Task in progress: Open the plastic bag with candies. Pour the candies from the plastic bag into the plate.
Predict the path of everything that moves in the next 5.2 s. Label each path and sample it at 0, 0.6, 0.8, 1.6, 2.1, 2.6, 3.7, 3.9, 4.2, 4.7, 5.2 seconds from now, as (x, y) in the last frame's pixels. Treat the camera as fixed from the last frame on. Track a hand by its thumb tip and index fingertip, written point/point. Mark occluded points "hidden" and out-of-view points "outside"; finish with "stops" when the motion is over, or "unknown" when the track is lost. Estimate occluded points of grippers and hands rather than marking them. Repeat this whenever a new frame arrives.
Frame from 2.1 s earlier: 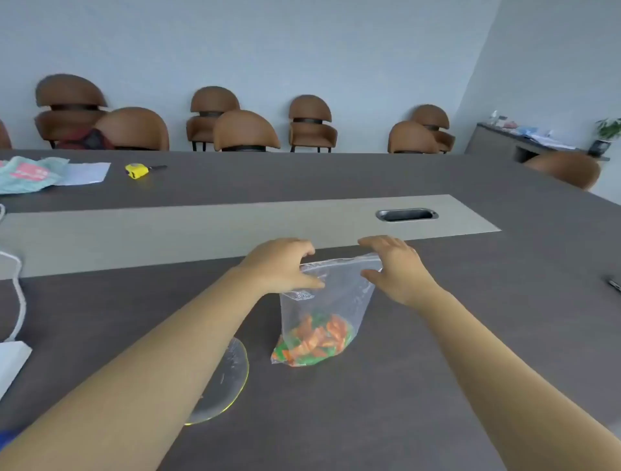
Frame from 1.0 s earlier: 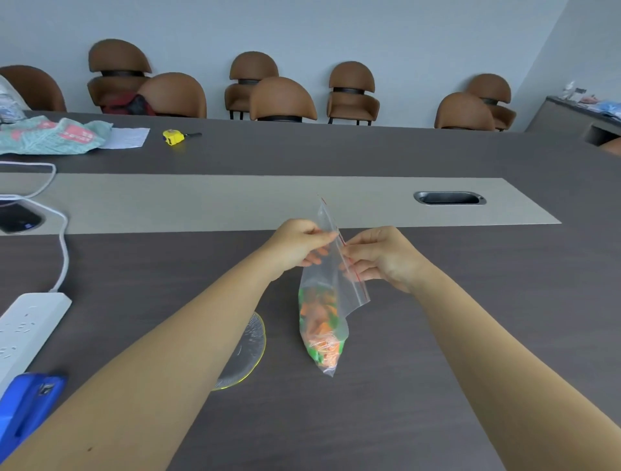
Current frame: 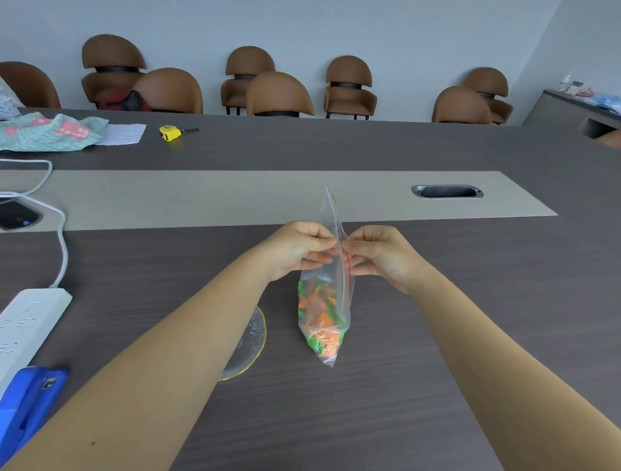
clear plastic zip bag: (325, 280) (323, 268) (311, 260) (306, 254) (285, 256) (289, 255) (221, 366) (212, 366) (210, 363) (208, 352) (197, 345)
orange and green candies: (322, 319) (316, 314) (302, 300) (294, 304) (293, 299) (294, 307) (223, 428) (213, 432) (215, 430) (211, 418) (206, 387)
left hand: (336, 241)/(337, 245) (276, 208)/(277, 208) (262, 199)/(262, 199) (321, 267)/(305, 238) (272, 247)/(268, 251) (293, 290)/(281, 279) (195, 364)/(204, 366) (189, 367)/(187, 387) (193, 451)/(180, 410) (184, 412)/(183, 397) (180, 403)/(191, 378)
right hand: (338, 244)/(340, 251) (381, 217)/(382, 220) (381, 221)/(379, 223) (353, 218)/(348, 218) (331, 256)/(334, 244) (308, 268)/(311, 276) (256, 352)/(261, 366) (250, 358)/(256, 369) (240, 418)/(252, 395) (242, 392)/(253, 385) (233, 376)/(236, 376)

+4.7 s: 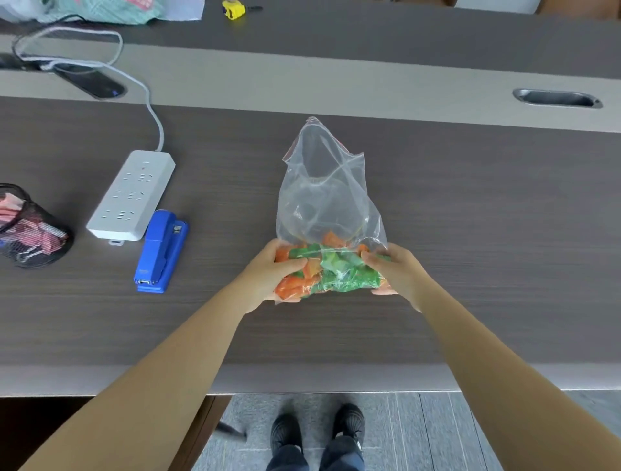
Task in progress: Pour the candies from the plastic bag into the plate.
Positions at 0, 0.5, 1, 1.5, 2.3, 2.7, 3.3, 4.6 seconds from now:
clear plastic zip bag: (325, 214) (324, 202) (324, 199) (324, 194) (331, 202) (333, 202) (331, 183) (334, 155)
orange and green candies: (328, 270) (332, 240) (332, 229) (326, 223) (326, 224) (327, 224) (320, 211) (325, 216)
left hand: (308, 260)/(304, 249) (312, 248)/(321, 228) (296, 228)/(303, 222) (293, 207)/(294, 203) (298, 185)/(288, 190) (291, 204)/(295, 197) (294, 162)/(296, 163) (302, 85)/(299, 87)
right hand: (359, 251)/(361, 252) (359, 232)/(356, 235) (373, 220)/(361, 226) (375, 205)/(376, 221) (374, 203)/(399, 188) (378, 198)/(376, 205) (378, 161)/(394, 152) (404, 94)/(418, 79)

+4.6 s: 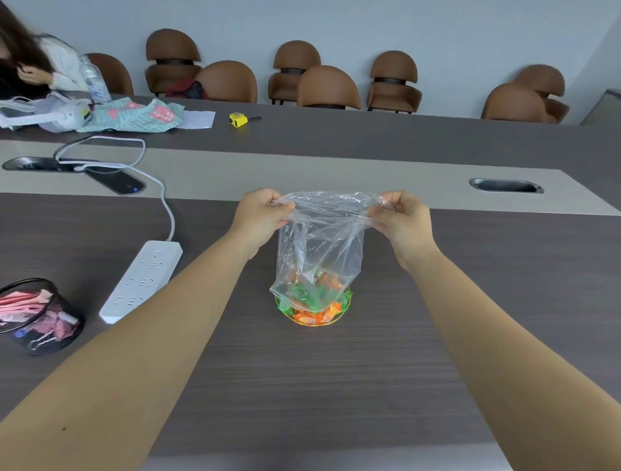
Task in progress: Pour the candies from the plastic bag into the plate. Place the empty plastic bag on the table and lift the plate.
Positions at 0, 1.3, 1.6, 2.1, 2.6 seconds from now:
clear plastic zip bag: (320, 245) (408, 299) (429, 297) stops
orange and green candies: (313, 299) (313, 299) (313, 299) (309, 283) (304, 216)
gold-rimmed glass plate: (313, 296) (313, 296) (313, 296) (310, 283) (304, 216)
left hand: (292, 205)/(290, 209) (394, 338)/(376, 293) (303, 325)/(280, 276) (292, 310)/(276, 265) (292, 233)/(283, 207)
right hand: (368, 211)/(376, 205) (450, 329)/(442, 304) (369, 311)/(369, 284) (330, 304)/(333, 279) (324, 228)/(326, 217)

